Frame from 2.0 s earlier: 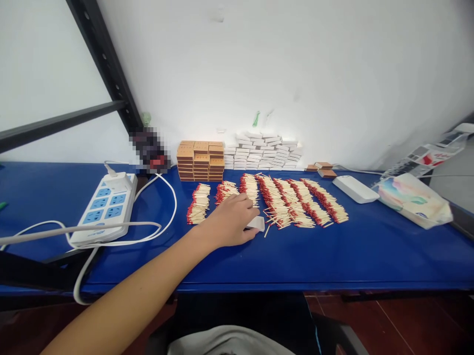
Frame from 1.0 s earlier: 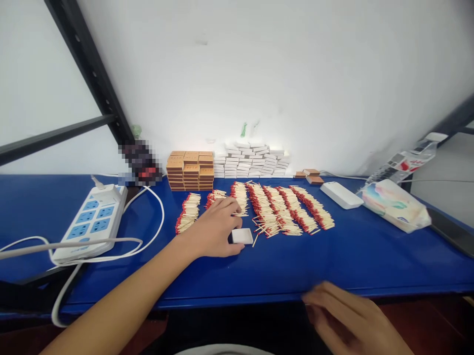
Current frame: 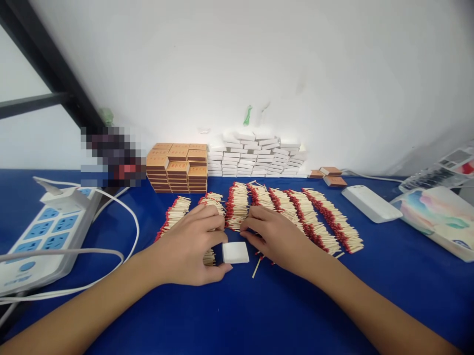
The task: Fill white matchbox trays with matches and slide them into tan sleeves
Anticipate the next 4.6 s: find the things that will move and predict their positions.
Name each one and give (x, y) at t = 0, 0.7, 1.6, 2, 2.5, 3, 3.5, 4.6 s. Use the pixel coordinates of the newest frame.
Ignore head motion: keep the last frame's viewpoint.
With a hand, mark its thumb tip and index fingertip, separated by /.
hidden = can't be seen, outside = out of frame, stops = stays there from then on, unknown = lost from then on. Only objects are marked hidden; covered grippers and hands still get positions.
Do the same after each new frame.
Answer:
white matchbox tray: (236, 252) (236, 252) (236, 252) (236, 252) (236, 252) (236, 252) (234, 247) (237, 263)
small bunch of red-tipped matches: hidden hidden (236, 232) (235, 232) (236, 233) (237, 236) (235, 248) (234, 266)
left hand: (231, 264)/(225, 248) (229, 260)/(224, 248) (232, 261)/(226, 247) (232, 261)/(227, 247) (233, 263)/(226, 248) (233, 263)/(226, 248) (234, 258)/(226, 243) (227, 277)/(214, 268)
right hand: (243, 228)/(245, 234) (241, 226)/(242, 229) (248, 230)/(247, 238) (243, 231)/(242, 236) (243, 226)/(247, 230) (246, 230)/(249, 234) (244, 238)/(247, 245) (244, 226)/(241, 229)

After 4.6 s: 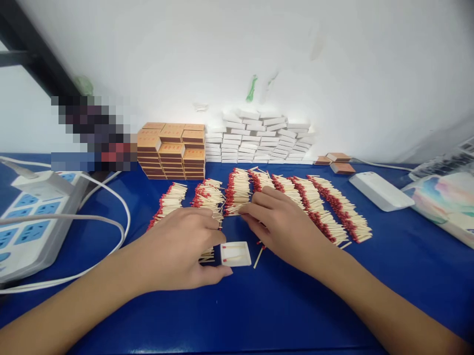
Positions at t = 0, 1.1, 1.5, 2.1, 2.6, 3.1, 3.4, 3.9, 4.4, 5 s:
white matchbox tray: (236, 253) (234, 238) (234, 241) (235, 247) stops
small bunch of red-tipped matches: hidden (240, 228) (233, 238) hidden hidden hidden hidden hidden hidden hidden
left hand: (226, 269)/(211, 259) (224, 251)/(211, 245) (225, 253)/(210, 248) (227, 259)/(215, 250) stops
right hand: (244, 215)/(240, 218) (250, 220)/(255, 227) (245, 231)/(247, 240) (251, 219)/(245, 220) (249, 219)/(239, 217) (246, 221)/(246, 226) (245, 222)/(249, 226) (246, 220)/(252, 224) (251, 219)/(245, 220) (243, 225)/(240, 229)

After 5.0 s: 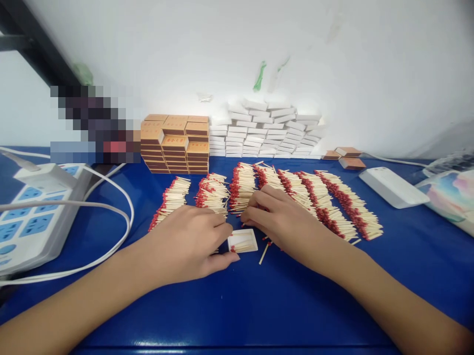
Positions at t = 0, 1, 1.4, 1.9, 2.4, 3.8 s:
small bunch of red-tipped matches: hidden (244, 216) (246, 213) (241, 238) hidden hidden
small bunch of red-tipped matches: hidden hidden hidden hidden (248, 214) (239, 236)
right hand: (248, 219)/(245, 223) (249, 213)/(252, 219) (253, 209)/(254, 219) (251, 218)/(244, 222) (256, 213)/(257, 217) (246, 230)/(249, 235)

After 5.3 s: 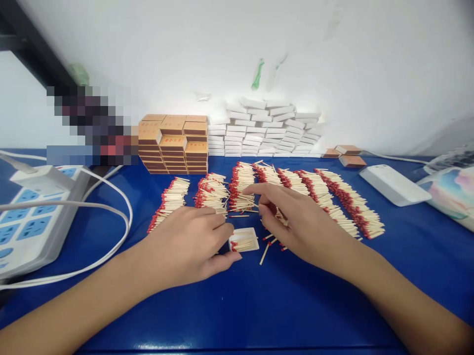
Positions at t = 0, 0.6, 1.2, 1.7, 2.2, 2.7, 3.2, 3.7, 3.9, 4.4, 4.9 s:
small bunch of red-tipped matches: (239, 216) (237, 215) (239, 218) (242, 218) (238, 236) hidden hidden hidden hidden hidden hidden
small bunch of red-tipped matches: hidden hidden hidden hidden hidden hidden (247, 214) (239, 219) (240, 218) (242, 228) (238, 234)
right hand: (266, 208)/(246, 197) (250, 215)/(241, 219) (245, 218)/(240, 219) (252, 214)/(256, 221) (250, 232)/(252, 238) (254, 230)/(255, 238) (255, 212)/(255, 219) (249, 214)/(252, 221) (251, 211)/(255, 219) (259, 219)/(262, 229) (252, 230)/(252, 237)

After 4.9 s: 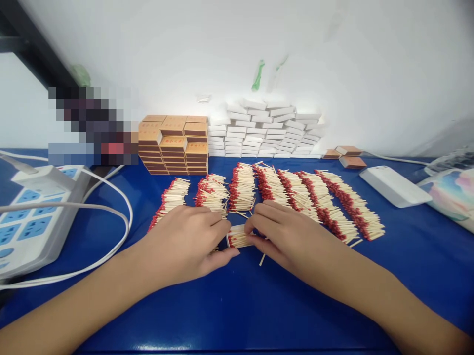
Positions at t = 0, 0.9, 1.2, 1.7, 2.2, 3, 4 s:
small bunch of red-tipped matches: hidden (247, 215) (247, 217) (246, 216) (252, 219) (248, 218) (240, 233)
left hand: (231, 247)/(215, 242) (234, 253)/(220, 244) (233, 254)/(221, 243) (234, 255)/(221, 244) (234, 255)/(223, 244) (235, 257)/(224, 245) (233, 247)/(217, 242)
right hand: (252, 230)/(252, 238) (262, 213)/(254, 219) (262, 215)/(251, 220) (256, 213)/(255, 222) (252, 208)/(257, 216) (256, 218)/(251, 223) (251, 222)/(253, 235)

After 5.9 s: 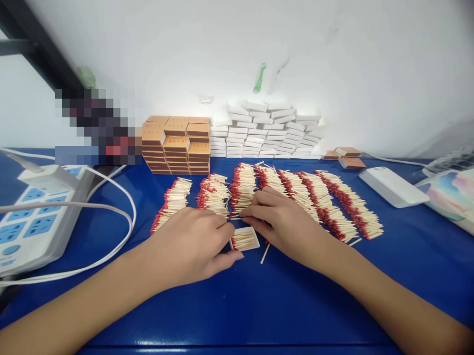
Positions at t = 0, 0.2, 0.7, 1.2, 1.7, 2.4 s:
small bunch of red-tipped matches: (237, 218) (237, 219) (243, 215) (239, 231) hidden hidden
right hand: (245, 216)/(244, 223) (244, 216)/(246, 223) (252, 208)/(253, 218) (248, 221)/(245, 228) (248, 214)/(247, 221) (248, 211)/(251, 217)

